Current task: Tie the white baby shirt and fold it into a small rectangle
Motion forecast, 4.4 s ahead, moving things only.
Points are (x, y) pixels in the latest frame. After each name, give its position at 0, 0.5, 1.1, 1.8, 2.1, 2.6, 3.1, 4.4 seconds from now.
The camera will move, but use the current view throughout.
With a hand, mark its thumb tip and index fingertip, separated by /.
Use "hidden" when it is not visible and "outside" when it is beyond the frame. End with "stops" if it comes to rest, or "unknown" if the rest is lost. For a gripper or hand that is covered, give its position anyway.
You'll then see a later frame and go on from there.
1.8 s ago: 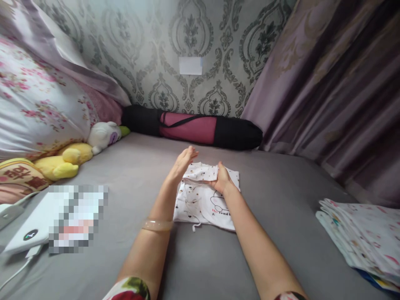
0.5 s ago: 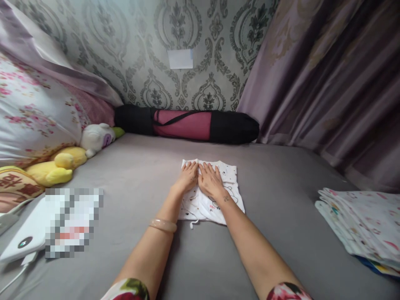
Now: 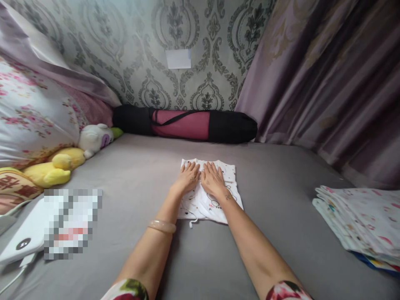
left hand: (200, 172)/(199, 165) (196, 172)/(192, 164) (193, 172)/(187, 164) (198, 196)/(199, 184) (202, 215)/(205, 215) (197, 215)/(200, 215) (182, 226)/(190, 214) (180, 182)/(185, 178)
right hand: (203, 172)/(205, 164) (206, 172)/(211, 164) (218, 169)/(227, 165) (215, 207)/(215, 190) (215, 216)/(209, 199) (212, 222)/(207, 202) (230, 234)/(220, 217) (237, 183)/(233, 180)

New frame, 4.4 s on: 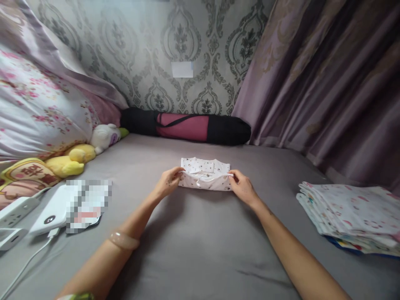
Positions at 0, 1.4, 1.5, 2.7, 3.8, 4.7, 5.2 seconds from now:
left hand: (181, 174)/(185, 172) (185, 158)/(184, 158) (187, 158)/(185, 156) (201, 166)/(199, 160) (195, 165)/(190, 160) (190, 164)/(186, 159) (200, 167)/(196, 160)
right hand: (230, 176)/(227, 175) (226, 163)/(227, 163) (226, 161)/(227, 161) (204, 169)/(203, 161) (209, 169)/(211, 162) (218, 166)/(223, 162) (214, 169)/(219, 162)

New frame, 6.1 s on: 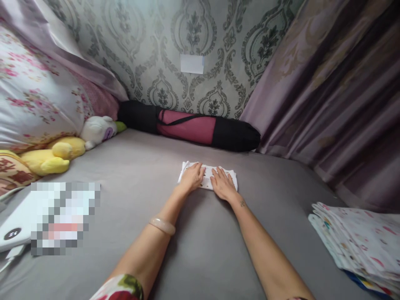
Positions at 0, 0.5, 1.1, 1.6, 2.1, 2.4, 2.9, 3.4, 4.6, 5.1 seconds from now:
white patterned baby shirt: (208, 177) (207, 177) (207, 178) (208, 178) (208, 177) (208, 177) (208, 177) (209, 177) (220, 181) (214, 197)
left hand: (203, 168)/(203, 164) (181, 154)/(185, 157) (180, 154)/(185, 159) (182, 155)/(187, 159) (201, 169)/(203, 163) (204, 175)/(205, 168) (189, 167)/(191, 165) (185, 168)/(189, 160) (191, 171)/(192, 170) (172, 196)/(185, 197)
right hand: (212, 177)/(213, 170) (199, 175)/(202, 166) (192, 173)/(196, 164) (180, 173)/(183, 163) (210, 174)/(211, 166) (210, 177)/(210, 169) (228, 173)/(227, 170) (233, 175)/(229, 165) (250, 187)/(244, 183) (252, 213)/(238, 210)

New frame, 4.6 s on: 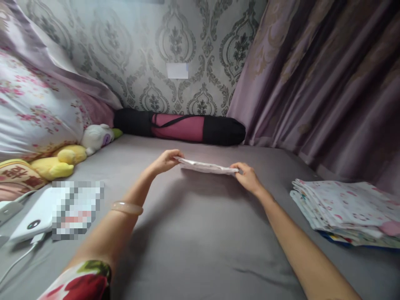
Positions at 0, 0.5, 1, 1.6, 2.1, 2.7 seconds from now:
white patterned baby shirt: (208, 167) (204, 182) stops
left hand: (182, 162)/(184, 161) (169, 186)/(180, 186) (200, 181)/(203, 173) (201, 179)/(200, 171) (195, 177)/(193, 170) (191, 177)/(189, 169)
right hand: (236, 171)/(230, 169) (239, 194)/(227, 193) (204, 182)/(203, 171) (202, 181)/(202, 171) (208, 181)/(210, 172) (218, 178)/(219, 168)

